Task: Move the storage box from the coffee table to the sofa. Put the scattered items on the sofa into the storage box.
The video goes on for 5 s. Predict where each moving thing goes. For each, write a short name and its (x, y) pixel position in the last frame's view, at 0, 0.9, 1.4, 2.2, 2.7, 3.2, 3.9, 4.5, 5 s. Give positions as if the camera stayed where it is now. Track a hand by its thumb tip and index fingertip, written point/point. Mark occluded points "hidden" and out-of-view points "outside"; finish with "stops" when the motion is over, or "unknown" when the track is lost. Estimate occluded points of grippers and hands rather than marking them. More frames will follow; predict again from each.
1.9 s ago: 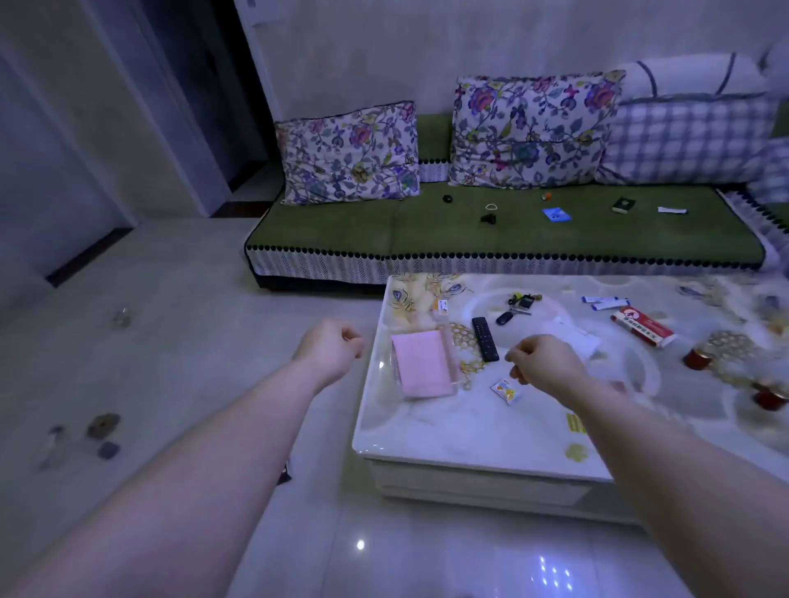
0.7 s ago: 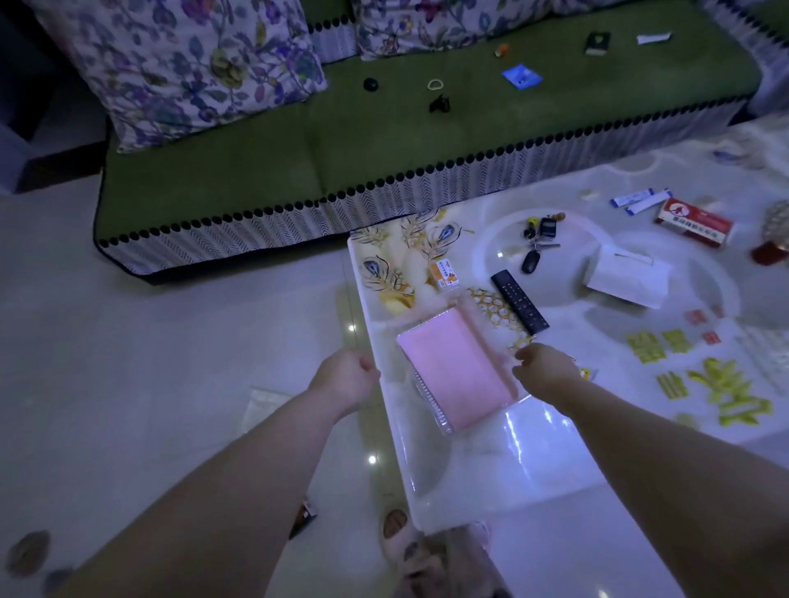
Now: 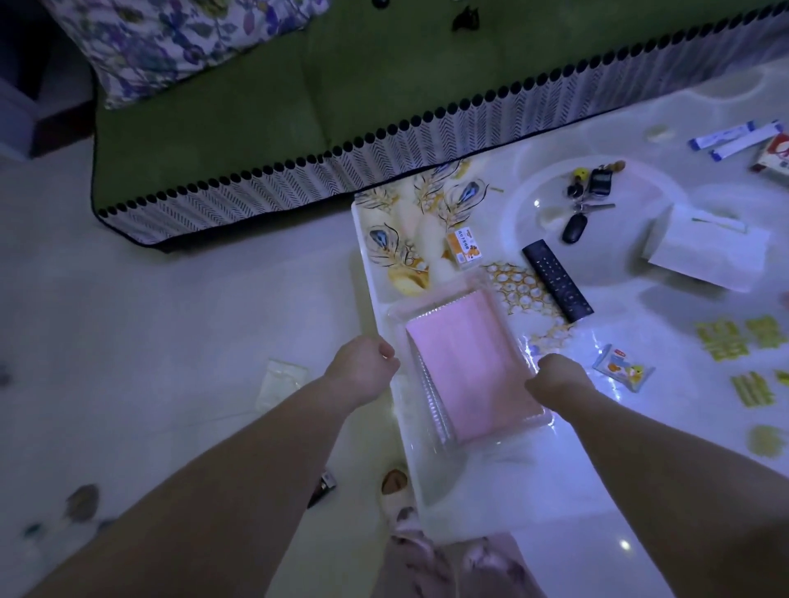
clear plastic storage box with pink liner: (469, 363) (304, 216) (296, 115) outside outside (397, 20) (397, 32) stops
black oval earbud case: (381, 2) (381, 2) (381, 2) (381, 2) (381, 2) (381, 2) (381, 2) outside outside
black hair claw clip: (466, 20) (466, 20) (466, 20) (466, 20) (466, 20) (466, 20) (466, 15) (466, 11) outside
left hand: (393, 355)/(390, 352) (161, 184)/(174, 174) (168, 88)/(184, 92) outside outside outside outside outside outside
right hand: (540, 382)/(539, 377) (345, 241)/(335, 249) (320, 123)/(312, 134) outside outside outside/(427, 3) outside (456, 17)/(462, 12) outside

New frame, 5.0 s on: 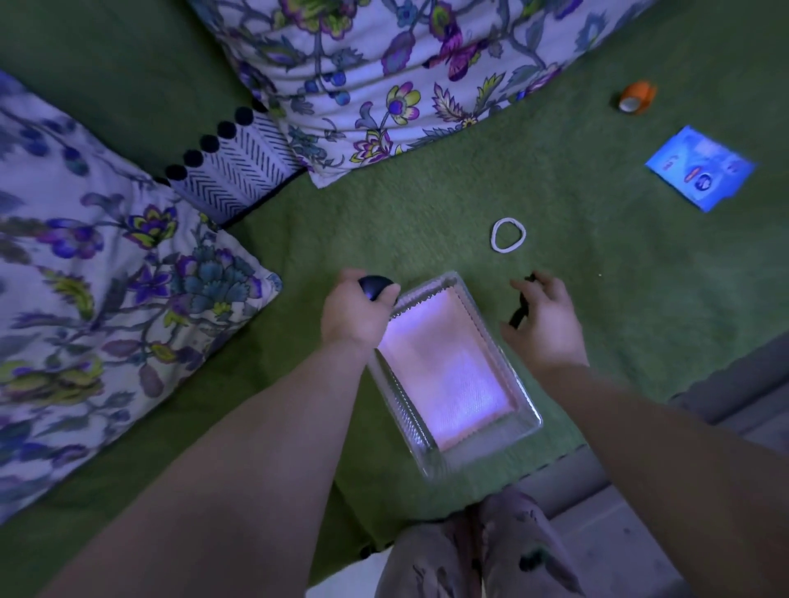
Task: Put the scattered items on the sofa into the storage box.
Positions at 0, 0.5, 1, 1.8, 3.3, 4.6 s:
black oval earbud case: (375, 287) (399, 340) (389, 326) stops
black hair claw clip: (521, 307) (461, 344) (457, 370) (484, 396) (436, 309) outside
white hair tie: (508, 234) (508, 234) (508, 234) (508, 234) (508, 234) (427, 301)
left hand: (393, 283)/(365, 279) (389, 345)/(382, 326) (344, 369)/(351, 359) (380, 389)/(392, 389) (432, 307)/(425, 306) (367, 388)/(357, 384)
right hand: (510, 326)/(514, 282) (455, 366)/(443, 310) (459, 371)/(438, 323) (527, 363)/(500, 344) (545, 286)/(528, 269) (469, 339)/(433, 326)

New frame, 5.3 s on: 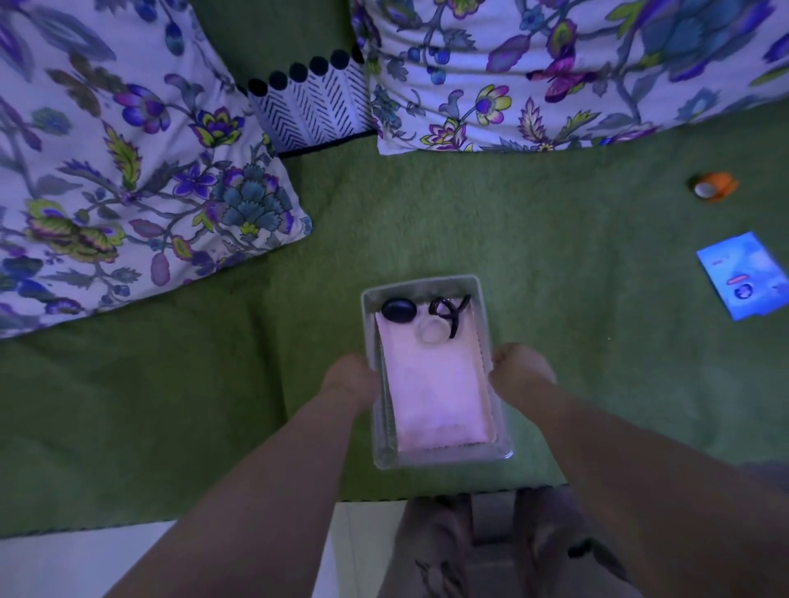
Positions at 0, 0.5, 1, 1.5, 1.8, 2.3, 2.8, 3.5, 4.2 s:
clear plastic storage box with pink liner: (435, 371) (600, 367) outside outside outside outside stops
blue wipe packet: (745, 275) (745, 275) (745, 275) (745, 275) (745, 275) (745, 275) (709, 274) (724, 271) outside
left hand: (367, 374)/(367, 376) (532, 377)/(523, 381) (732, 317)/(712, 322) outside outside (758, 271)/(716, 266) (771, 268)/(705, 274) (774, 261)/(771, 270) outside
right hand: (504, 375)/(494, 373) (691, 357)/(682, 352) outside outside outside outside outside outside outside

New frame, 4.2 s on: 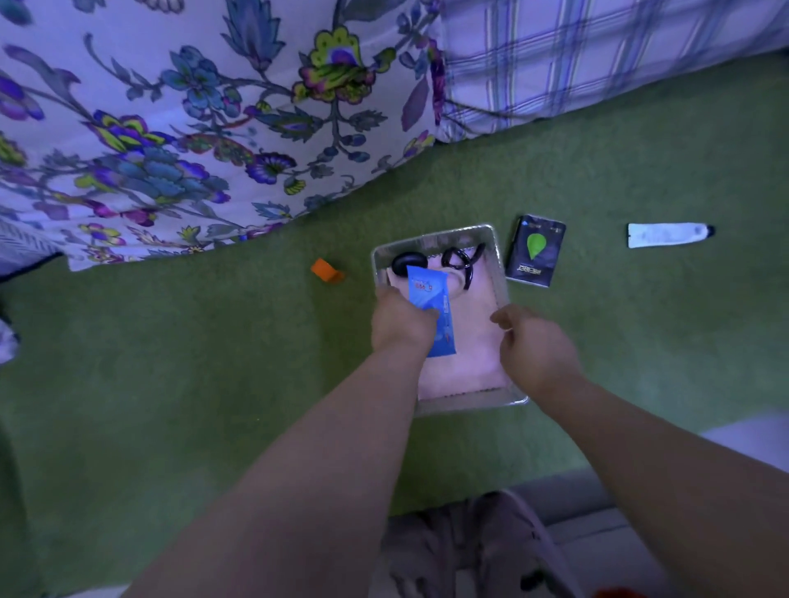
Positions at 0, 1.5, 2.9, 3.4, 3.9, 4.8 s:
orange tape roll: (325, 270) (340, 262) hidden hidden hidden hidden
black card box with green logo: (535, 250) (535, 250) (535, 250) (535, 241) (528, 249) (496, 302)
small white tube with black cap: (668, 234) (668, 234) (668, 234) (666, 234) (668, 256) (596, 317)
left hand: (431, 308)/(400, 297) (329, 267)/(322, 253) (554, 255)/(562, 254) (561, 244)/(533, 223) (558, 256)/(522, 229) (514, 275)/(488, 269)
right hand: (519, 336)/(495, 312) (446, 337)/(430, 317) (666, 305)/(644, 289) (682, 255)/(666, 221) (671, 257)/(663, 237) (617, 262)/(597, 268)

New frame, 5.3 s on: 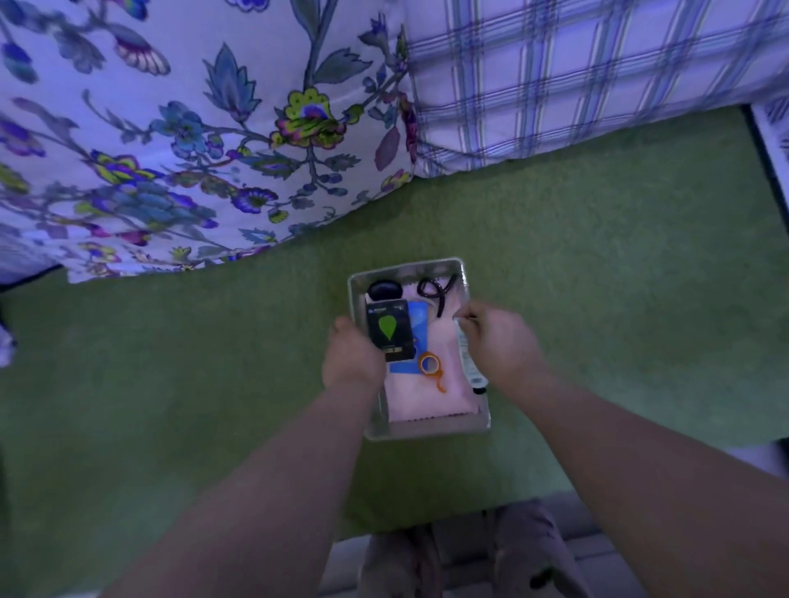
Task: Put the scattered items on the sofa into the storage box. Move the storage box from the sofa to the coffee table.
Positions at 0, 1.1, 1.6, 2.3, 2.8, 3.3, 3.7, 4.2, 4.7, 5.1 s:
clear plastic storage box with pink liner: (419, 349) (416, 350) (370, 388) (137, 477) outside outside outside outside outside outside
black card box with green logo: (390, 330) outside stops
small white tube with black cap: (471, 355) outside stops
left hand: (363, 347)/(350, 331) (354, 379)/(346, 366) (298, 420)/(300, 418) (31, 597)/(50, 595) outside outside outside outside outside outside
right hand: (466, 314)/(458, 314) (473, 369)/(475, 357) (436, 398)/(431, 382) (174, 461)/(176, 432) outside outside outside outside outside outside

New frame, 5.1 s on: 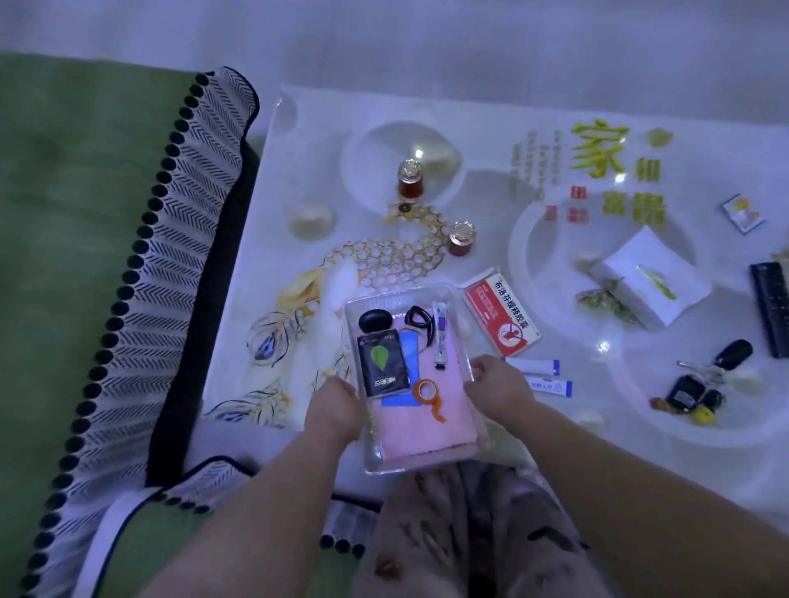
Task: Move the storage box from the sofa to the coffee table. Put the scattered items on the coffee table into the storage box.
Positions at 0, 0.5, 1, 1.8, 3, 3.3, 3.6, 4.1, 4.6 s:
clear plastic storage box with pink liner: (411, 377) (419, 368) stops
white tissue pack: (652, 279) (652, 279) (652, 279) (635, 276) (568, 297) (468, 365) (432, 419) (420, 420) (427, 417)
left hand: (350, 404)/(354, 403) (367, 372)/(367, 369) (563, 328)/(574, 325) (558, 324)/(569, 320) (465, 344)/(463, 333) (403, 365)/(411, 382) (392, 410)/(383, 420) (388, 416)/(389, 421) (393, 376)/(403, 382)
right hand: (472, 383)/(473, 367) (513, 353)/(507, 337) (676, 323)/(666, 297) (644, 321)/(678, 278) (575, 346)/(601, 279) (513, 410)/(490, 325) (473, 449)/(436, 373) (451, 431)/(417, 380) (456, 392)/(434, 373)

